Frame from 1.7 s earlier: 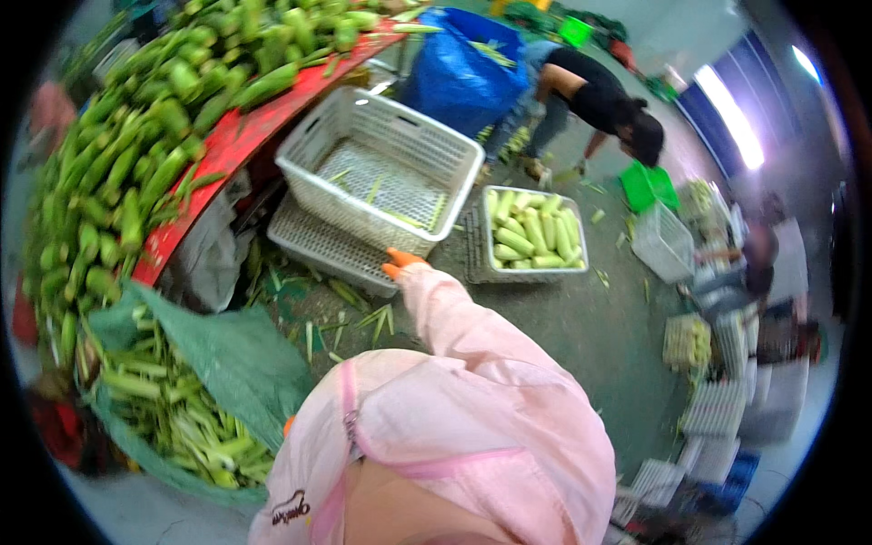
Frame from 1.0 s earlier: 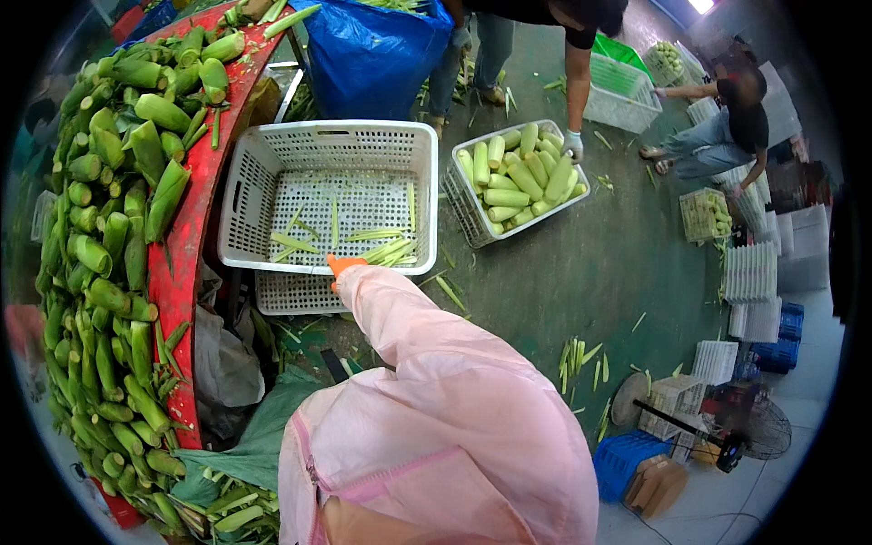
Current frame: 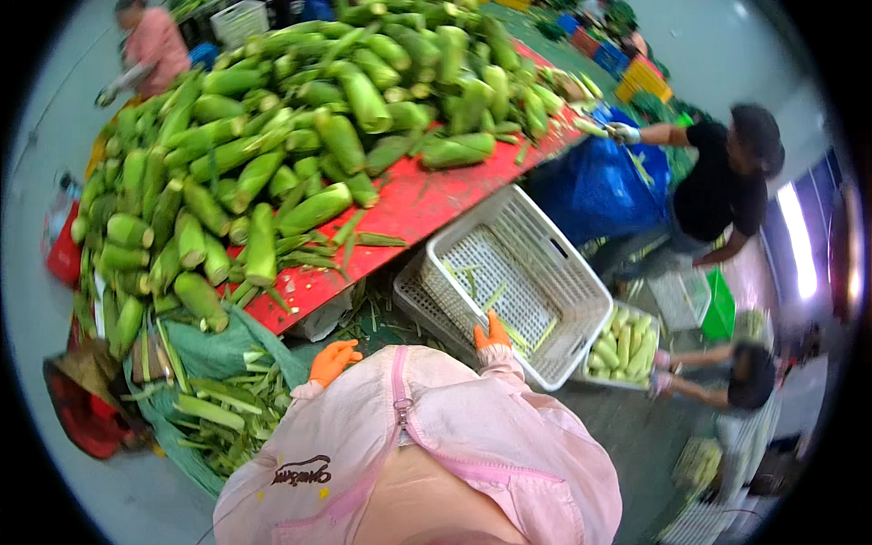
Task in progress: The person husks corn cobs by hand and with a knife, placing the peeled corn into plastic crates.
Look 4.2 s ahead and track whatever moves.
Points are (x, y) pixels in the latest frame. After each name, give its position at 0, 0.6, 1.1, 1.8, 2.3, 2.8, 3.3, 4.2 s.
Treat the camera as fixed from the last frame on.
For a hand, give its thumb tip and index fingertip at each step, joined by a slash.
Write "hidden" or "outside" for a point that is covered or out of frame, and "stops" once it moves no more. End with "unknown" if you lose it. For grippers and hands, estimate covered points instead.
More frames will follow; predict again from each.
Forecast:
white plastic crate: (515, 283) (485, 244) stops
corn cob: (313, 210) (313, 210) (300, 221) (229, 436) (234, 465) (256, 484) (222, 486) (241, 475)
left hand: (346, 349)/(351, 342) (287, 336)/(288, 323) (288, 326)/(281, 315) (246, 426)/(203, 427) (253, 454)/(209, 464) (217, 490)/(216, 463) (202, 515)/(198, 486) (218, 486)/(211, 465)
right hand: (475, 328)/(491, 309) (323, 212)/(318, 177) (314, 236)/(297, 204) (230, 426)/(242, 424) (227, 454)/(242, 455) (226, 467)/(235, 468) (276, 468)/(279, 475) (226, 457)/(229, 456)

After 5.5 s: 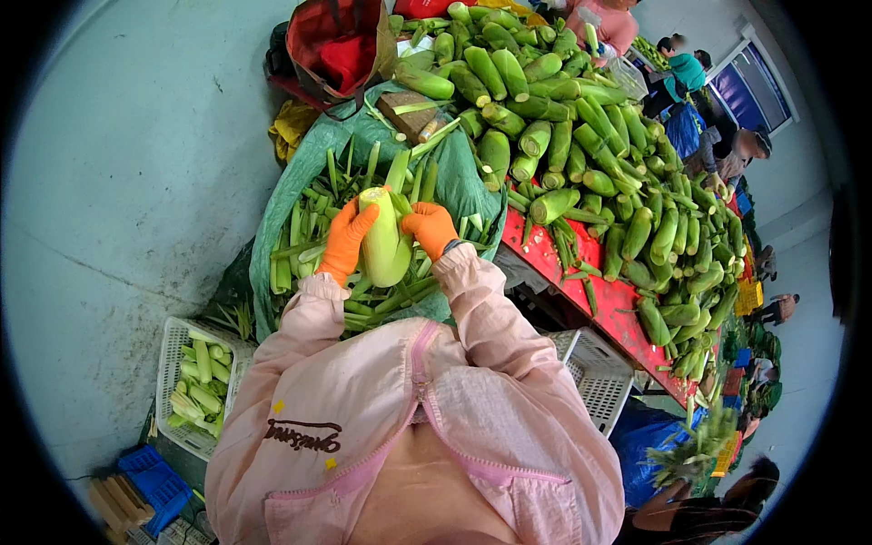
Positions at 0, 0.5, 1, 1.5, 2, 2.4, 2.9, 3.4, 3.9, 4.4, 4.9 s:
corn cob: (381, 237) (370, 235) (379, 219) (605, 351) hidden hidden hidden hidden hidden hidden hidden
corn cob: (555, 206) (555, 206) (555, 206) (555, 206) (560, 201) (550, 199) (505, 211) (421, 216) (403, 224) (387, 236) (328, 199)
left hand: (377, 208)/(381, 191) (376, 217)/(374, 203) (388, 212)/(381, 173) (462, 243)/(466, 224) (561, 205)/(554, 186) (561, 208)/(549, 181) (504, 230)/(501, 182) (432, 237)/(408, 186) (418, 238)/(393, 192) (385, 206)/(386, 191) (281, 182)/(312, 171)
right hand: (402, 220)/(400, 223) (425, 220)/(419, 214) (412, 206)/(430, 185) (617, 353)/(624, 358) (535, 386)/(531, 396) (580, 359)/(573, 359) (523, 214)/(517, 226) (449, 213)/(441, 224) (432, 210)/(424, 217) (418, 193)/(416, 213) (485, 192)/(465, 207)

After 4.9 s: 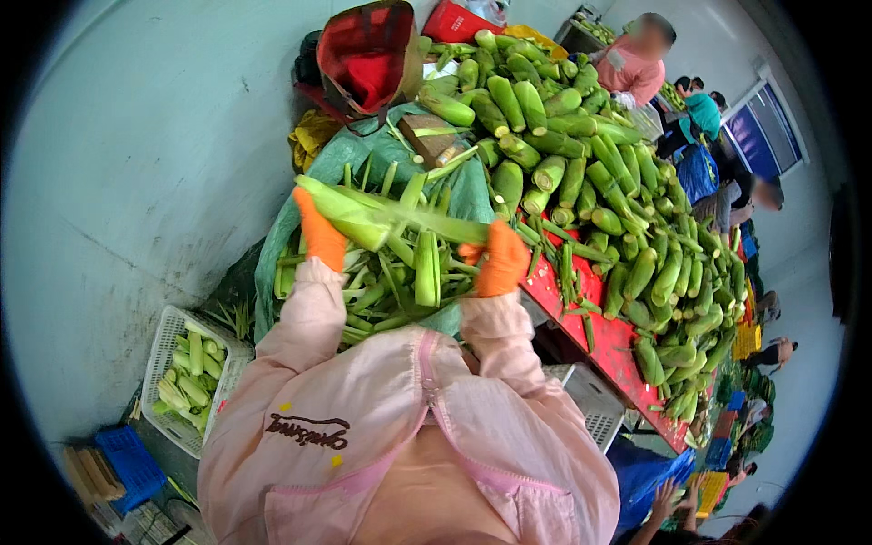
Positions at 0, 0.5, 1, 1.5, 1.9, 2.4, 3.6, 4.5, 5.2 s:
corn cob: (343, 213) (387, 238) (354, 220) (392, 251) (390, 229) (363, 214) (350, 213) (575, 422) hidden
left hand: (299, 190)/(331, 183) (380, 208)/(385, 197) (316, 176)/(351, 179) (387, 215)/(400, 213) (393, 207)/(385, 192) (344, 174)/(362, 179) (310, 186)/(355, 179) (552, 299)/(563, 275) (522, 279)/(520, 254)
right hand: (497, 223)/(476, 235) (390, 220)/(414, 224) (445, 220)/(449, 220) (409, 229)/(412, 235) (407, 233)/(401, 236) (449, 215)/(460, 211) (457, 220)/(472, 209) (566, 413)/(575, 423) (621, 278)/(625, 284)

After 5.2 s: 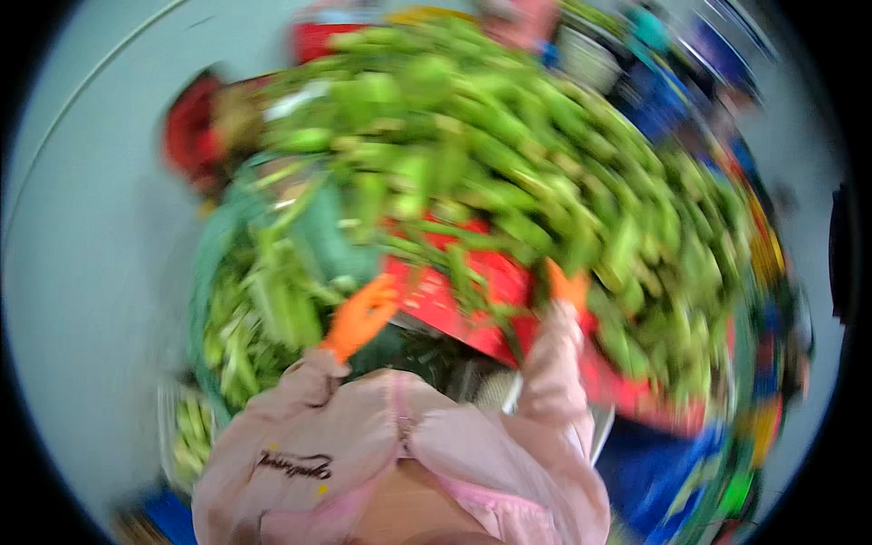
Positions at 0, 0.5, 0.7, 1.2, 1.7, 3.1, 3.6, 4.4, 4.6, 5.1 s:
corn cob: (575, 248) (421, 235) (324, 289) (212, 315) (184, 324) (193, 336) (177, 319) (203, 332) stops
left hand: (390, 307)/(386, 277) (352, 288)/(325, 237) (344, 309)/(306, 246) (235, 323)/(196, 291) (221, 328)/(187, 288) (188, 306)/(193, 280) (153, 303)/(173, 286) (201, 312)/(213, 290) (204, 311)/(210, 287) (215, 322)/(214, 289)
right hand: (555, 261)/(571, 262) (453, 250)/(467, 219) (334, 293)/(333, 254) (232, 301)/(241, 296) (208, 312)/(217, 324) (211, 304)/(219, 312) (281, 255)/(286, 256) (221, 309)/(228, 313) (219, 306)/(226, 313) (220, 310)/(226, 321)

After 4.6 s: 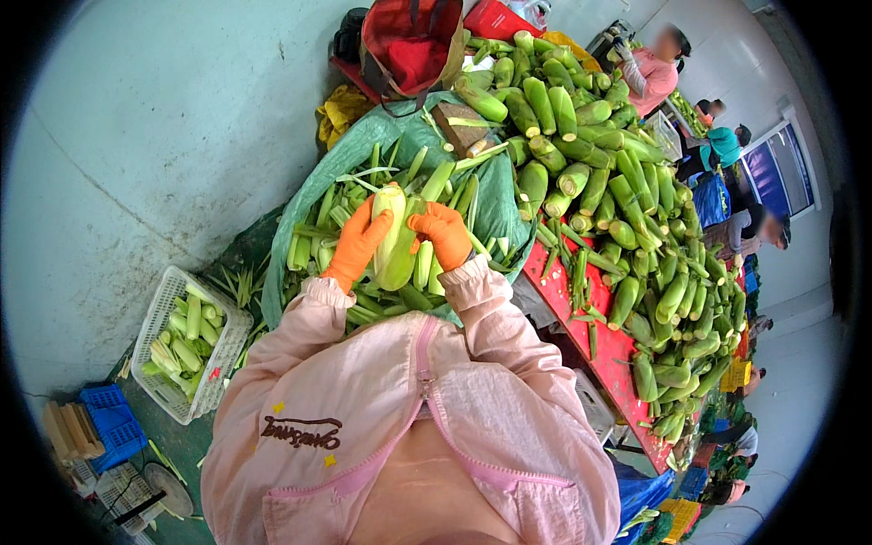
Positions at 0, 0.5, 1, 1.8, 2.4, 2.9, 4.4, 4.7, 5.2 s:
corn cob: (392, 236) (395, 241) (345, 201) (395, 249) (390, 214) (386, 213) (412, 223) (420, 236) (445, 255)
knife with wooden handle: (478, 146) (478, 146) (478, 146) (478, 146) (478, 146) (478, 146) (466, 151) (490, 160) (481, 240)
left hand: (388, 212)/(391, 190) (395, 229)/(397, 194) (306, 179)/(333, 169) (403, 235)/(413, 200) (412, 226)/(395, 175) (400, 215)/(387, 161) (434, 236)/(408, 190) (419, 213)/(410, 190) (470, 256)/(467, 235)
right hand: (415, 215)/(415, 225) (421, 220)/(415, 233) (498, 206)/(486, 209) (417, 232)/(410, 224) (479, 208)/(483, 206) (390, 257)/(413, 193) (466, 138)/(488, 139) (496, 159)/(478, 156) (486, 258)/(480, 229)

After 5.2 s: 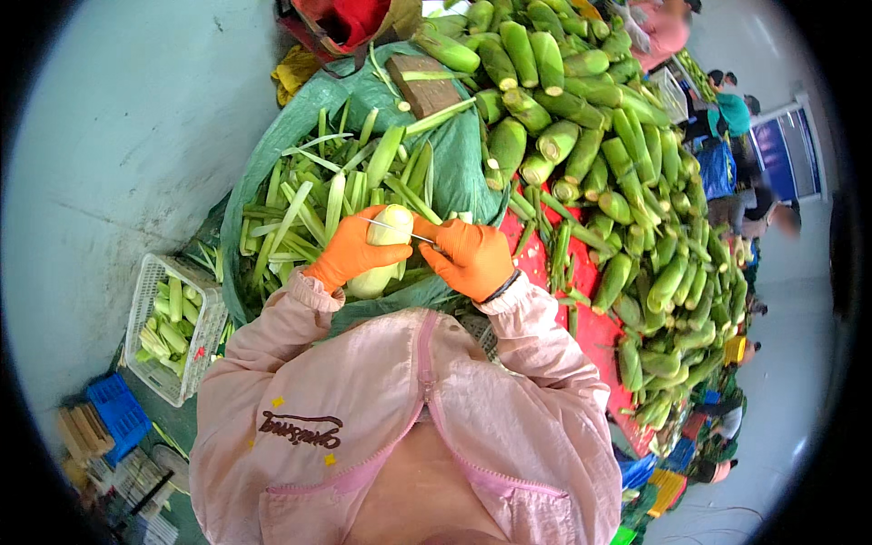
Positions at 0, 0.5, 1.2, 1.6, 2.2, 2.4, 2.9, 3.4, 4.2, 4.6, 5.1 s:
corn cob: (381, 248) (364, 274) (347, 305) (370, 290) (373, 303) (351, 312) (348, 297) (296, 271) (476, 276) (559, 402) hidden
knife with wooden handle: (416, 237) (388, 272) (386, 290) (396, 294) (394, 311) (388, 315) (380, 288) (434, 145) (447, 82) stops
left hand: (409, 250)/(410, 222) (389, 281)/(392, 249) (365, 308)/(387, 283) (385, 311)/(380, 279) (386, 323)/(375, 296) (366, 329)/(372, 302) (363, 319)/(354, 294) (319, 277)/(302, 250) (469, 293)/(492, 235) (491, 304)/(514, 270) (495, 292)/(507, 265)
right hand: (429, 253)/(419, 220) (411, 273)/(403, 249) (400, 298)/(390, 277) (412, 301)/(404, 284) (410, 315)/(402, 298) (400, 320)/(389, 303) (395, 298)/(392, 287) (429, 172)/(433, 150) (460, 284)/(484, 257) (556, 392)/(566, 401) (615, 357)/(635, 355)

